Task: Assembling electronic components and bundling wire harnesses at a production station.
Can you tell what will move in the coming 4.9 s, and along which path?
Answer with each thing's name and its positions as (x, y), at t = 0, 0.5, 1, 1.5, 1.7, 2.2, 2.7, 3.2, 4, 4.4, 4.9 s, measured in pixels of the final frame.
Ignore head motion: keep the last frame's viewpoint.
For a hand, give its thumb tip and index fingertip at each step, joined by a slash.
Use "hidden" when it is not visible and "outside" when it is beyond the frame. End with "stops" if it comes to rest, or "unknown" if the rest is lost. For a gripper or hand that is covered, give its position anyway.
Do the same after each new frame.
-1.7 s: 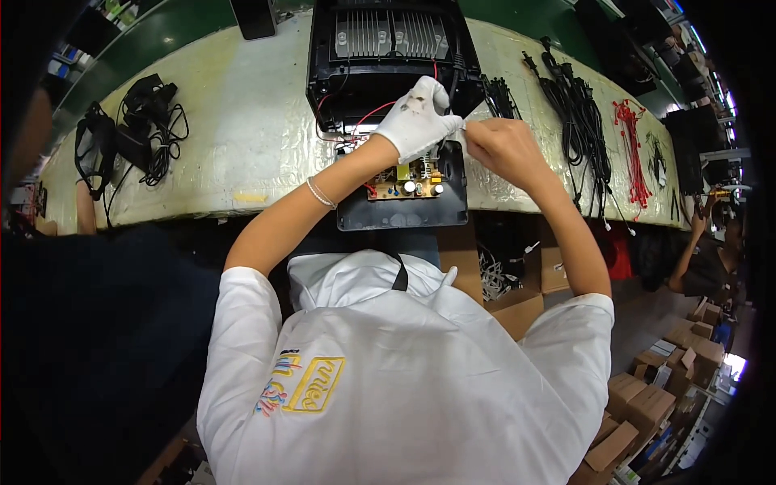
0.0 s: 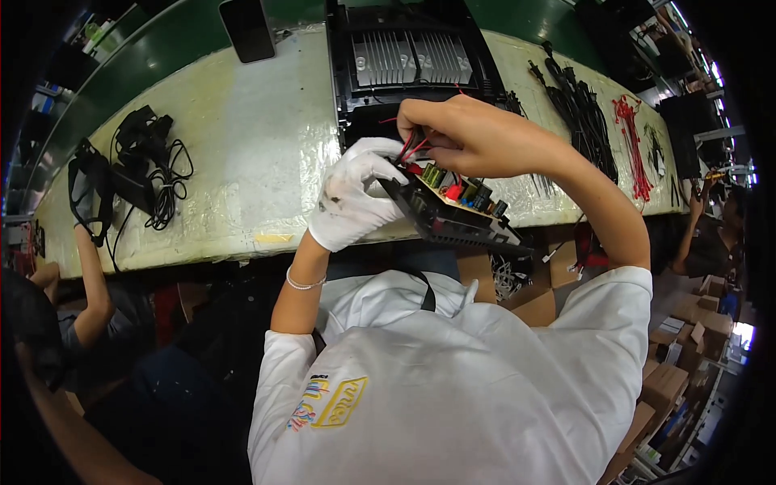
black appliance housing with heat sinks: (415, 67) (415, 67) (415, 67) (415, 67) (415, 67) (415, 67) (415, 67) (415, 67) (411, 81) (416, 41) outside
black cover panel with circuit board: (455, 212) (459, 215) (456, 212) (460, 220) (462, 220) (464, 218) (466, 217) (463, 205) (411, 72) (423, 14) outside
left hand: (412, 196)/(400, 177) (403, 182)/(401, 161) (406, 184)/(399, 166) (402, 188)/(401, 172) (403, 190)/(402, 172) (408, 190)/(403, 171) (409, 188)/(399, 166) (413, 202)/(411, 178) (394, 107)/(345, 42) (412, 24)/outside outside
right hand: (439, 157)/(420, 136) (439, 160)/(436, 154) (405, 133)/(399, 123) (429, 166)/(426, 159) (440, 169)/(432, 162) (434, 154)/(426, 142) (451, 165)/(437, 152) (519, 252)/(542, 229) (504, 139)/(492, 93) (468, 86)/(474, 80) (445, 2)/(458, 15)

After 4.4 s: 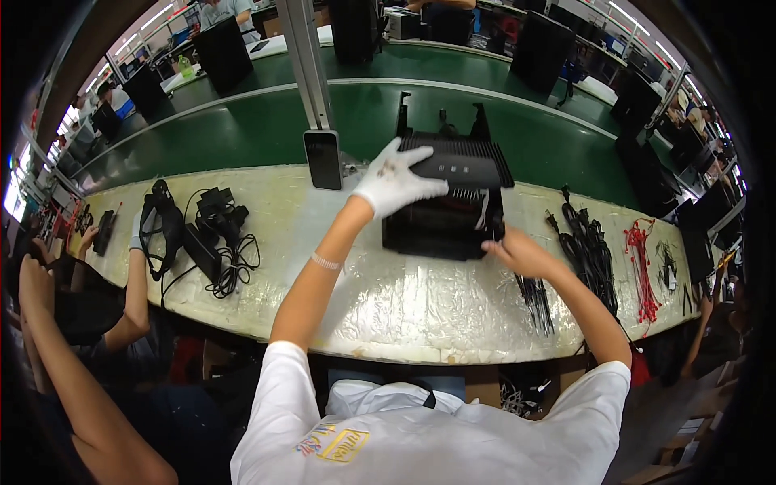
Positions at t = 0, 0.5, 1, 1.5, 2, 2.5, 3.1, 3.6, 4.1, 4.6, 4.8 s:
black appliance housing with heat sinks: (446, 194) (442, 127) (456, 123) stops
black cover panel with circuit board: (455, 166) (444, 100) (454, 93) stops
small bunch of black power cords: (588, 252) (588, 252) (588, 252) (588, 252) (588, 252) (588, 252) (587, 257) (611, 251) (614, 247) (604, 267) (599, 267)
single coiled black power cord: hidden hidden hidden hidden hidden hidden (577, 232) (577, 232) (573, 235) (591, 233) (571, 256)
left hand: (440, 191)/(417, 148) (437, 108)/(417, 92) (389, 148)/(368, 141) (421, 177)/(406, 154) (423, 168)/(404, 144) (421, 155)/(414, 143) (551, 255)/(567, 236) (551, 256)/(560, 256) (571, 234)/(576, 233) (587, 245)/(592, 251) (564, 277)/(578, 280)
right hand: (481, 241)/(489, 233) (475, 152)/(485, 163) (417, 201)/(425, 194) (466, 179)/(487, 165) (484, 163)/(487, 169) (490, 200)/(509, 187) (593, 267)/(601, 272) (598, 243)/(605, 248) (599, 252)/(610, 247) (594, 267)/(596, 262) (588, 270)/(591, 263)

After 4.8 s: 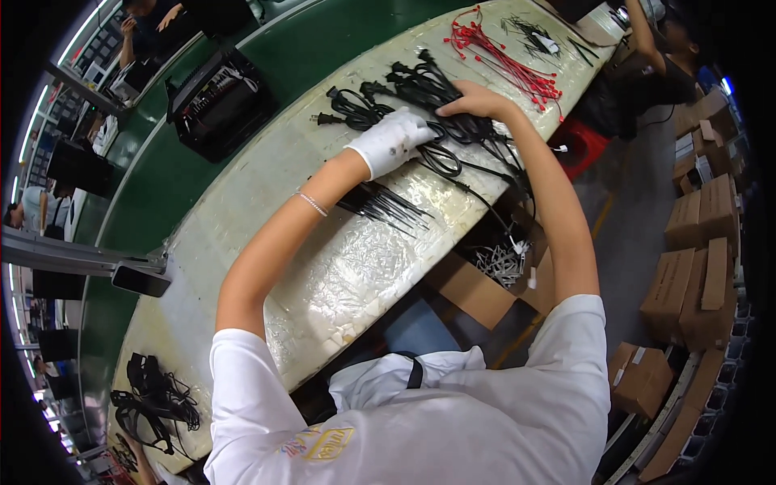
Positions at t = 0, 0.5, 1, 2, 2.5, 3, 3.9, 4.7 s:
small bunch of black power cords: (443, 99) (412, 115) stops
large bundle of black power cords: hidden hidden hidden (490, 248) (493, 249) (524, 233) (496, 255) (507, 249)
white plastic tie strip: hidden hidden hidden hidden hidden (525, 235) (496, 254) (512, 246)
left hand: (409, 145)/(428, 134) (407, 293)/(411, 239) (370, 286)/(392, 242) (383, 269)/(401, 237) (389, 272)/(405, 240) (383, 267)/(407, 233) (390, 266)/(410, 233) (404, 266)/(429, 233)
right hand: (436, 112)/(440, 99) (502, 104)/(514, 87) (499, 280)/(511, 275) (477, 248)/(478, 246) (483, 257)/(484, 259) (500, 244)/(500, 240) (481, 255)/(485, 262) (502, 250)/(499, 253)

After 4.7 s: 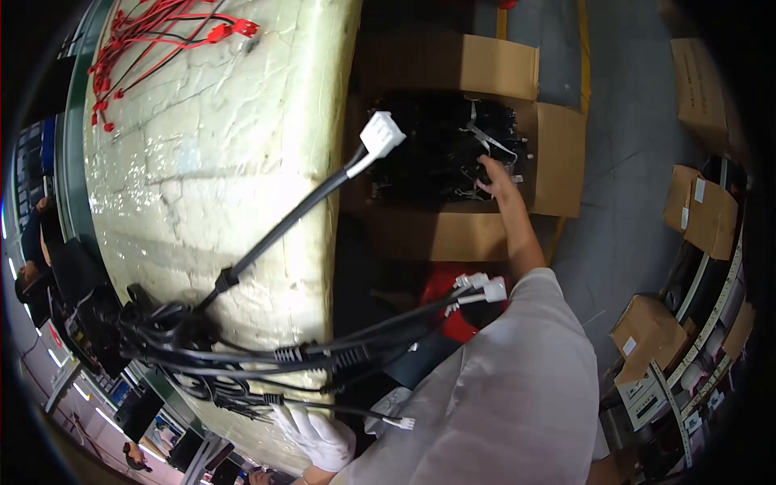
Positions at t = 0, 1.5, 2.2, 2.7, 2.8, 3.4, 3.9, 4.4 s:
large bundle of black power cords: (483, 148) (639, 416) (273, 483) (259, 470) (268, 465) (278, 468) stops
white plastic tie strip: (487, 139) (645, 408) (271, 471) (258, 457) (266, 451) (254, 453) (259, 466) (262, 460)
left hand: (319, 421)/(305, 413) (447, 475)/(413, 461) outside/(280, 469) outside/(267, 463) (288, 484)/(268, 462) (265, 452)/(264, 444) (258, 474)/(266, 473) (261, 471)/(255, 456)
right hand: (476, 154)/(475, 157) (636, 439)/(646, 412) (266, 468)/(251, 441) (259, 444)/(264, 435) (262, 435)/(260, 421) (253, 461)/(247, 457) stops

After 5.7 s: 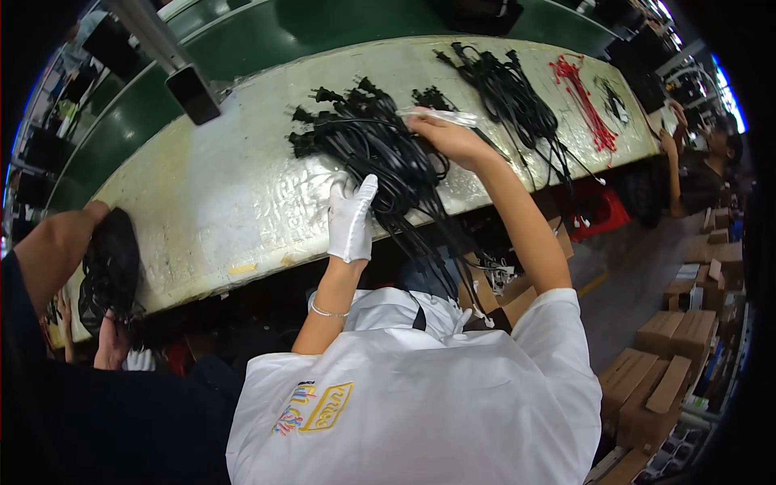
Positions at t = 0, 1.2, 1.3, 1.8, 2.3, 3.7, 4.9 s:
large bundle of black power cords: (378, 152) (503, 95) (513, 107) (508, 96) stops
white plastic tie strip: (443, 118) (619, 76) (623, 127) (597, 273) hidden hidden hidden
left hand: (367, 173)/(350, 167) (524, 93)/(505, 60) (539, 104)/(524, 67) (419, 216)/(443, 173) (396, 202)/(428, 160) (433, 169)/(466, 148) (455, 172)/(476, 156)
right hand: (408, 120)/(404, 124) (643, 64)/(632, 59) (716, 101)/(705, 96) (613, 271)/(609, 269) (480, 283)/(484, 287) (498, 252)/(493, 254) (498, 252)/(502, 252)

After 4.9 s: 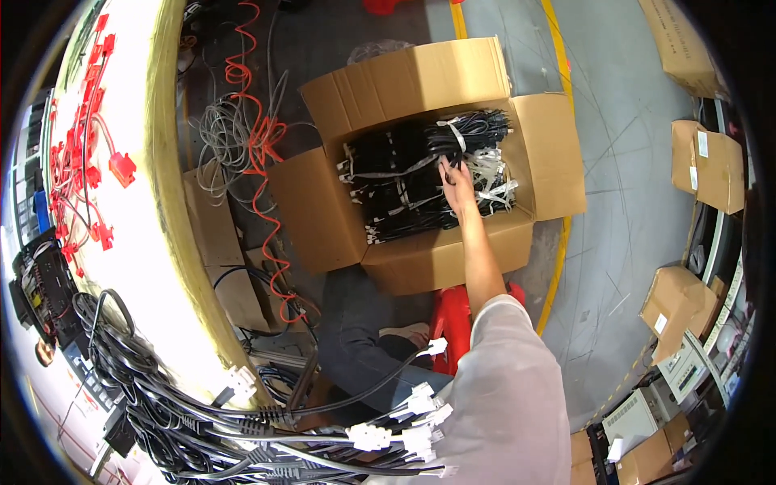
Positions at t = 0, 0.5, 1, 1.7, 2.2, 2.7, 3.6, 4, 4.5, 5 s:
large bundle of black power cords: (451, 137) (473, 163) (500, 173) (518, 346) (525, 434) outside outside outside outside outside
white plastic tie strip: (456, 135) (475, 160) (508, 165) (515, 355) (462, 450) outside outside outside outside outside
left hand: (302, 423)/(276, 409) (329, 464)/(303, 456) (485, 426)/(480, 412) (529, 324)/(507, 279) (512, 368)/(495, 345) (433, 448)/(434, 423) outside outside outside outside
right hand: (448, 168)/(449, 154) (486, 201)/(481, 174) (524, 206)/(509, 168) (574, 277)/(539, 268) (537, 149)/(516, 166) (502, 304)/(491, 293) outside outside outside outside

